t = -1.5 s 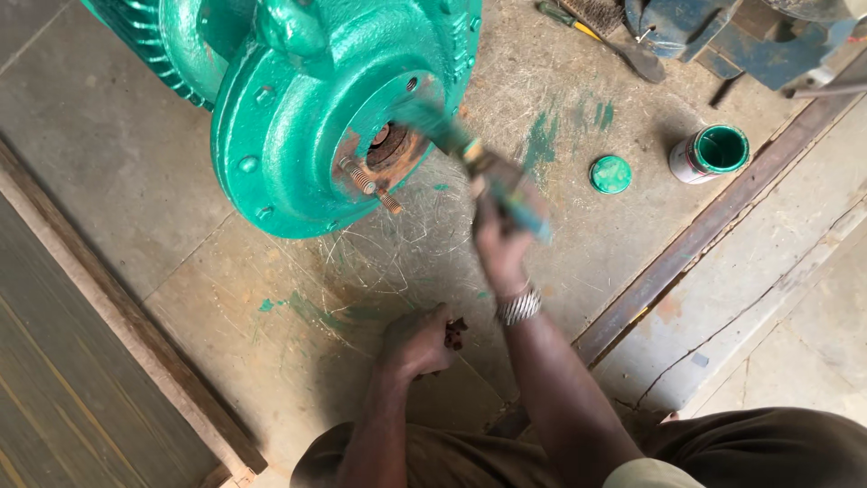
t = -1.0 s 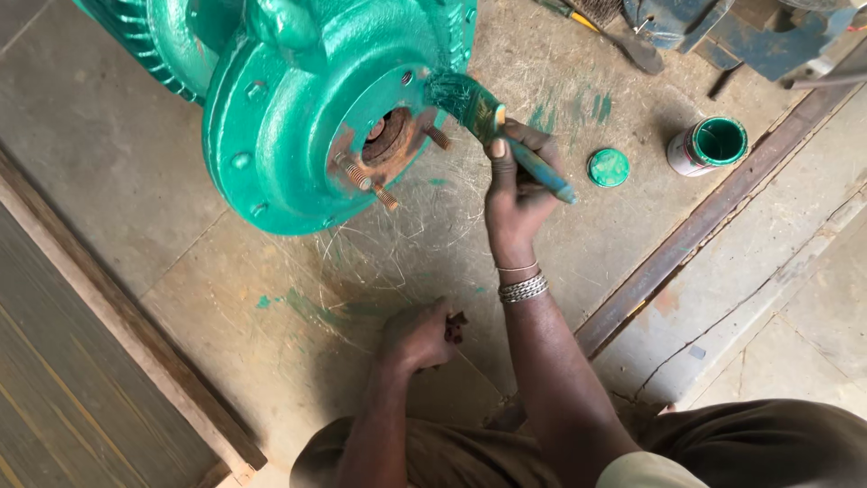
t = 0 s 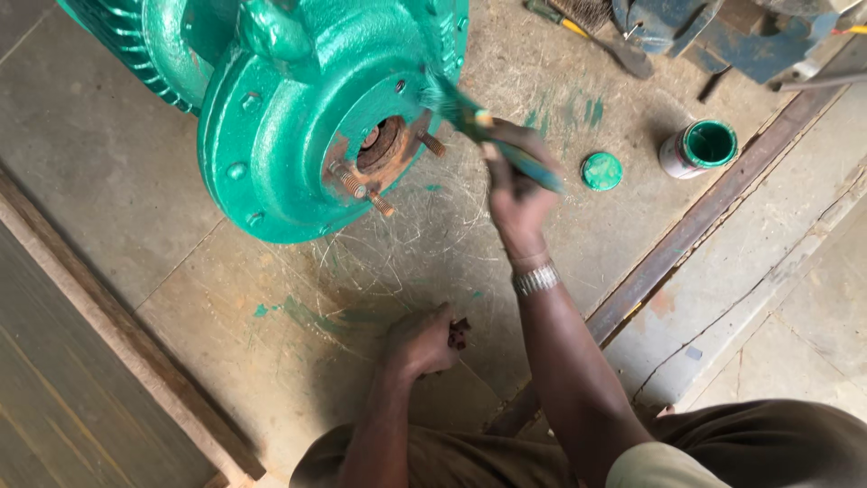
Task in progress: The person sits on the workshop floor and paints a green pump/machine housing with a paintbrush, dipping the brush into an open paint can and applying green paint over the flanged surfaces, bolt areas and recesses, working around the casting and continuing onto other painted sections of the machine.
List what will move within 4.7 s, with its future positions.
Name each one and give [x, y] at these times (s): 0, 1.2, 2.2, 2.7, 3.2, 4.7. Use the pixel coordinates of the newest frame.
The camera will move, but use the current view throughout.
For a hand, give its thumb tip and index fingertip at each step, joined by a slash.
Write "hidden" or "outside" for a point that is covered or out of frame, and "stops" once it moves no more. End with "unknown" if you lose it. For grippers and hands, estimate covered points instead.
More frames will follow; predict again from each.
paintbrush with blue handle: [490, 131] [464, 154] [393, 232] [358, 252] [351, 248] [440, 191]
crumpled dark red rag: [455, 335] [477, 327] [472, 333] hidden hidden [322, 341]
left hand: [449, 346]/[446, 323] [471, 335]/[461, 316] [467, 340]/[461, 320] [475, 337]/[473, 317] [480, 340]/[481, 322] [330, 351]/[315, 322]
right hand: [484, 148]/[490, 140] [466, 175]/[474, 157] [377, 244]/[385, 242] [333, 247]/[341, 250] [325, 247]/[329, 245] [442, 212]/[448, 208]

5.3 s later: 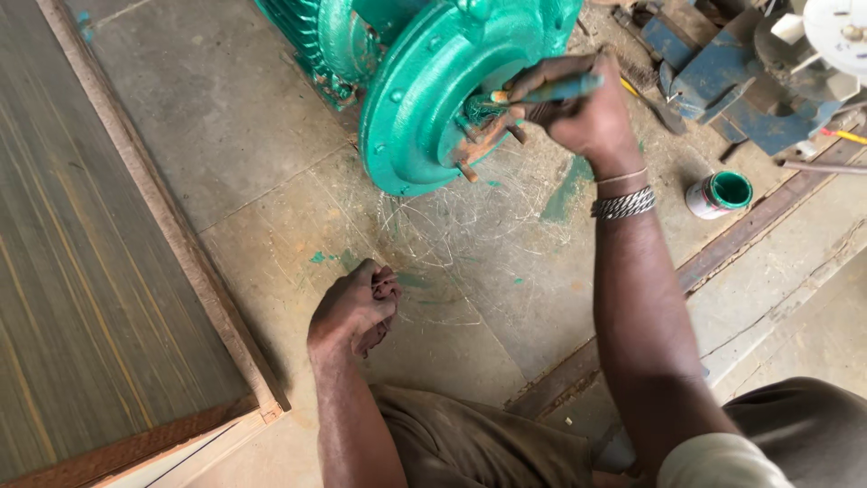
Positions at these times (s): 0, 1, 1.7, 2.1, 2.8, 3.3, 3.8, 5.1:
paintbrush with blue handle: [526, 95] [473, 207] [501, 187] [532, 153] [553, 166] [818, 152] [775, 172] [785, 170]
crumpled dark red rag: [381, 300] [385, 302] [397, 301] [399, 304] [402, 300] [409, 313] stops
left hand: [389, 297]/[380, 280] [394, 301]/[385, 278] [407, 299]/[400, 277] [405, 303]/[401, 279] [408, 304]/[405, 278] [423, 307]/[424, 290] [422, 310]/[424, 294] [422, 304]/[421, 279]
right hand: [511, 114]/[518, 99] [476, 207]/[481, 202] [484, 192]/[486, 192] [531, 148]/[536, 149] [552, 166]/[561, 166] [813, 131]/[842, 132] [769, 163]/[777, 168] [781, 158]/[786, 165]

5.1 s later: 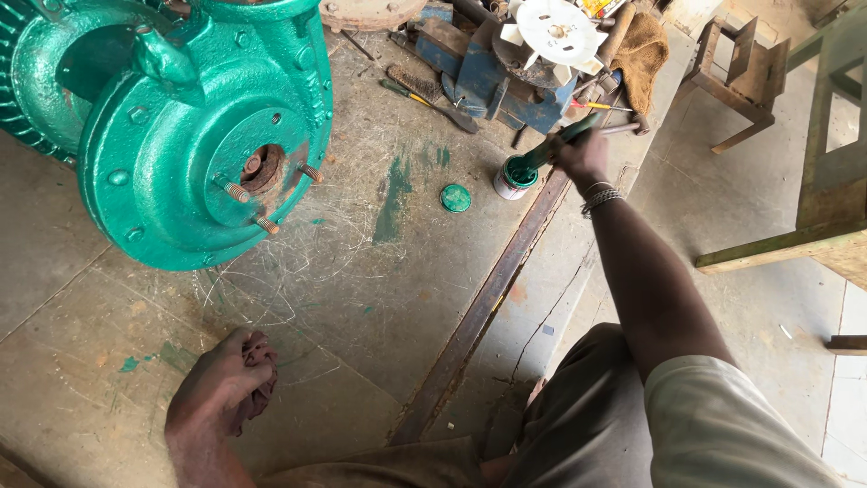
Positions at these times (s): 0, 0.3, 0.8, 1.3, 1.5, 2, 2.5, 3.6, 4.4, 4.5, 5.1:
paintbrush with blue handle: [553, 146] [548, 149] [563, 148] [549, 148] [544, 146] [564, 140] [563, 162] [381, 173] [314, 231] [325, 224] [313, 232]
crumpled dark red rag: [257, 380] [258, 377] [259, 376] [258, 376] [261, 374] [258, 373] [260, 369] [264, 377] [278, 375] stops
left hand: [267, 371]/[263, 343] [268, 368]/[262, 345] [270, 364]/[260, 333] [268, 365]/[257, 333] [271, 365]/[260, 335] [268, 366]/[253, 332] [267, 361]/[260, 331] [277, 377]/[273, 368] [282, 378]/[262, 368] stops
right hand: [546, 138]/[553, 142] [542, 148]/[549, 146] [562, 140]/[565, 142] [544, 141]/[551, 142] [534, 142]/[541, 141] [566, 127]/[565, 131] [581, 142]/[567, 155] [381, 172]/[384, 175] [315, 234]/[320, 229] [316, 236]/[321, 231] [323, 237]/[328, 231]

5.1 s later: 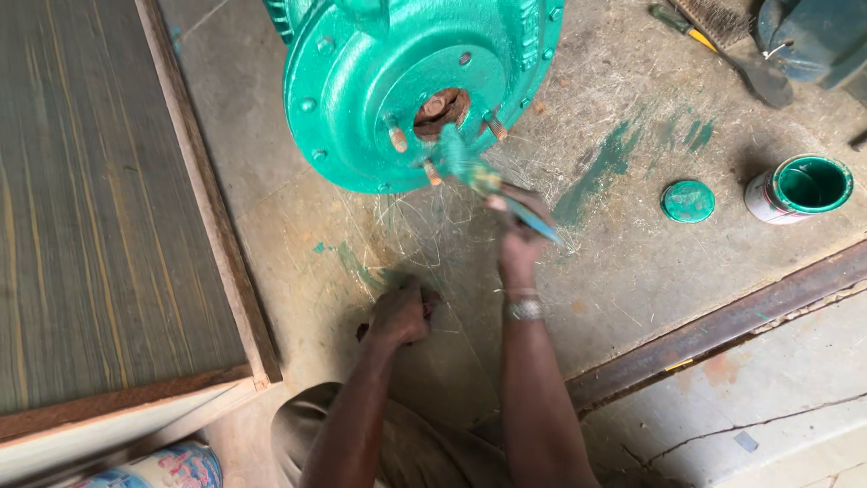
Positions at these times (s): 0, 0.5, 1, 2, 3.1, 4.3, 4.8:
paintbrush with blue handle: [493, 190] [500, 213] [509, 194] [474, 147] [435, 236] [498, 180] [494, 177]
crumpled dark red rag: [424, 305] [428, 303] [429, 300] [431, 302] [371, 325] [431, 300] [430, 302]
right hand: [501, 198]/[510, 192] [483, 202]/[494, 193] [489, 202]/[501, 191] [480, 159]/[468, 152] [428, 246]/[440, 239] [491, 186]/[497, 179] [491, 184]/[504, 176]

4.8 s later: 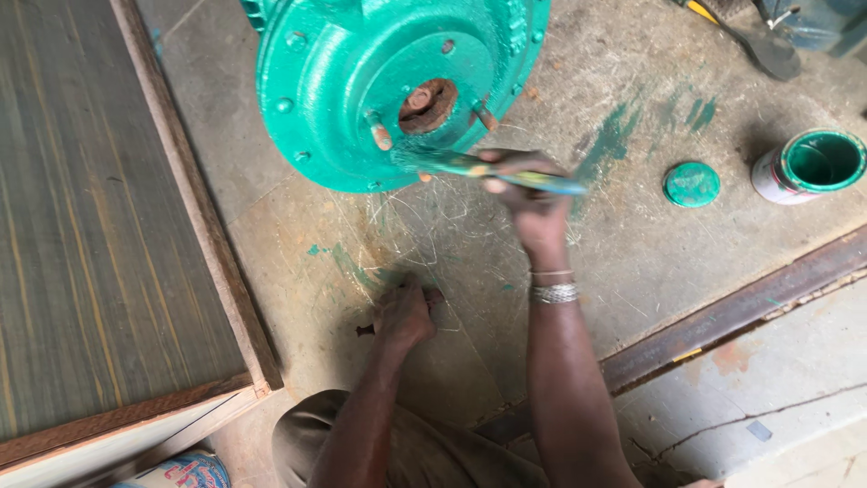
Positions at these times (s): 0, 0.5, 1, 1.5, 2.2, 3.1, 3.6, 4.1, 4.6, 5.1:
paintbrush with blue handle: [488, 169] [516, 180] [517, 158] [484, 189] [544, 154] [563, 111] [535, 157] [555, 107] [545, 139] [472, 115]
crumpled dark red rag: [429, 300] [430, 299] [429, 303] [427, 301] [429, 301] [426, 300] [428, 303] [430, 300] [429, 300] [449, 297]
left hand: [429, 315]/[417, 286] [432, 306]/[413, 283] [428, 319]/[415, 288] [428, 313]/[413, 285] [428, 319]/[412, 286] [425, 315]/[416, 291] [426, 314]/[415, 289] [426, 318]/[415, 287] [430, 314]/[418, 287] [452, 295]/[420, 274]
right hand: [485, 177]/[499, 168] [516, 183]/[524, 177] [531, 159]/[527, 156] [489, 199]/[500, 192] [550, 170]/[554, 166] [571, 115]/[583, 110] [534, 152]/[545, 146] [557, 105]/[573, 100] [542, 141]/[562, 135] [459, 110]/[469, 115]

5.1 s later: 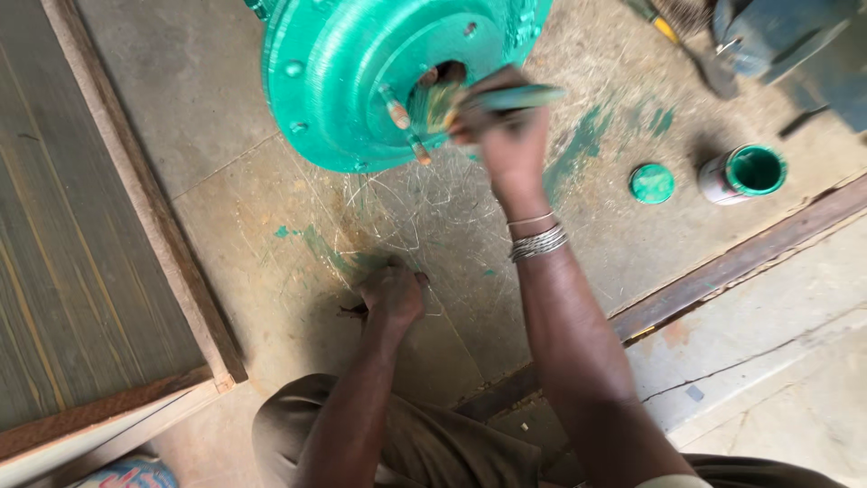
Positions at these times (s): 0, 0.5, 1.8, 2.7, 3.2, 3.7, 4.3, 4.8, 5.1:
paintbrush with blue handle: [477, 103] [463, 133] [506, 84] [485, 77] [495, 63] [481, 118] [490, 127] [474, 129] [437, 147]
crumpled dark red rag: [417, 283] [442, 274] [463, 274] [464, 274] [459, 275] [457, 275] [460, 271] [434, 288] [418, 291]
left hand: [421, 281]/[388, 259] [444, 277]/[428, 269] [461, 280]/[449, 262] [458, 284]/[448, 265] [457, 280]/[446, 269] [452, 283]/[443, 268] [454, 287]/[450, 278] [438, 304]/[435, 283] [426, 309]/[423, 290]
right hand: [465, 97]/[474, 102] [467, 122]/[474, 123] [486, 93]/[495, 85] [469, 105]/[463, 92] [478, 84]/[480, 70] [464, 130]/[470, 132] [493, 121]/[505, 130] [479, 129]/[490, 125] [429, 151]/[436, 137]

